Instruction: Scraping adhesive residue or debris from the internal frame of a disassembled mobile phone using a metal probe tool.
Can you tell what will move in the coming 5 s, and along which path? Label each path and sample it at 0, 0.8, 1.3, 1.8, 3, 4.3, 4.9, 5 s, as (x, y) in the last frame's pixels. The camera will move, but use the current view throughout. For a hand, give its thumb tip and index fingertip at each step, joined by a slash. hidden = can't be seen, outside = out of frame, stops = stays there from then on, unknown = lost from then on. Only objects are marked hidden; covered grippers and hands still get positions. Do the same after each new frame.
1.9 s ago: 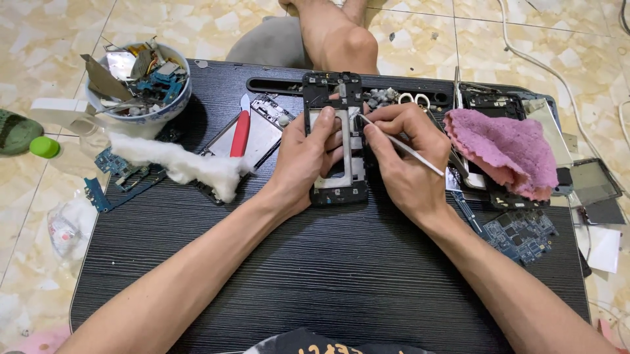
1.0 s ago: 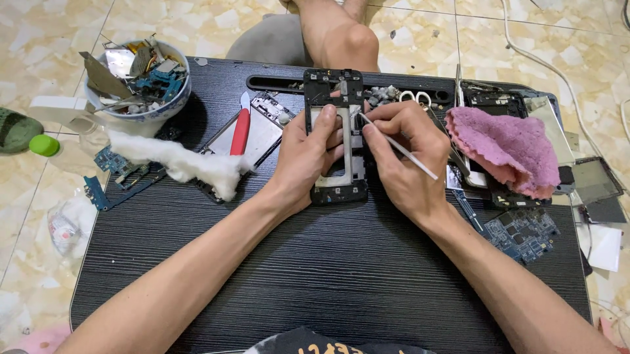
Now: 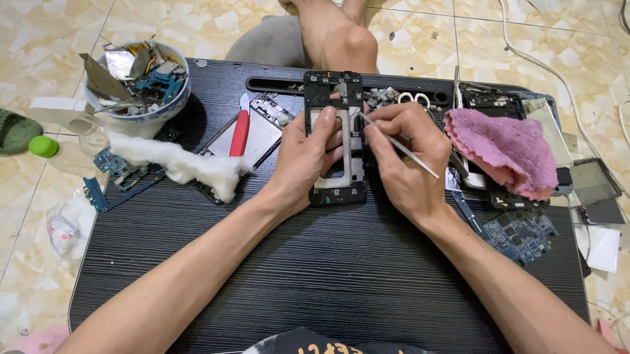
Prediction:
left hand: (337, 97)/(351, 112) (331, 109)/(348, 103) stops
right hand: (368, 124)/(374, 136) (369, 121)/(373, 134) (369, 121)/(377, 132) (371, 121)/(379, 131) (373, 121)/(377, 132) (363, 127)/(371, 134) (357, 129)/(365, 135) (370, 119)/(376, 128)

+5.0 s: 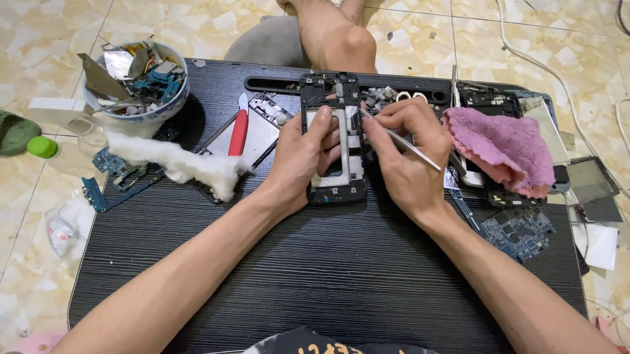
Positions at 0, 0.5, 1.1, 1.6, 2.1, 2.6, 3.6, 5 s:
thin metal probe tool: (401, 140) (399, 142) (394, 146) (388, 147) (393, 145) stops
left hand: (328, 109)/(345, 111) (328, 110)/(347, 111) (331, 92)/(346, 109) (331, 94)/(346, 107) (335, 99)/(348, 109) (332, 102)/(347, 115) (330, 105)/(345, 115) (335, 101)/(349, 112)

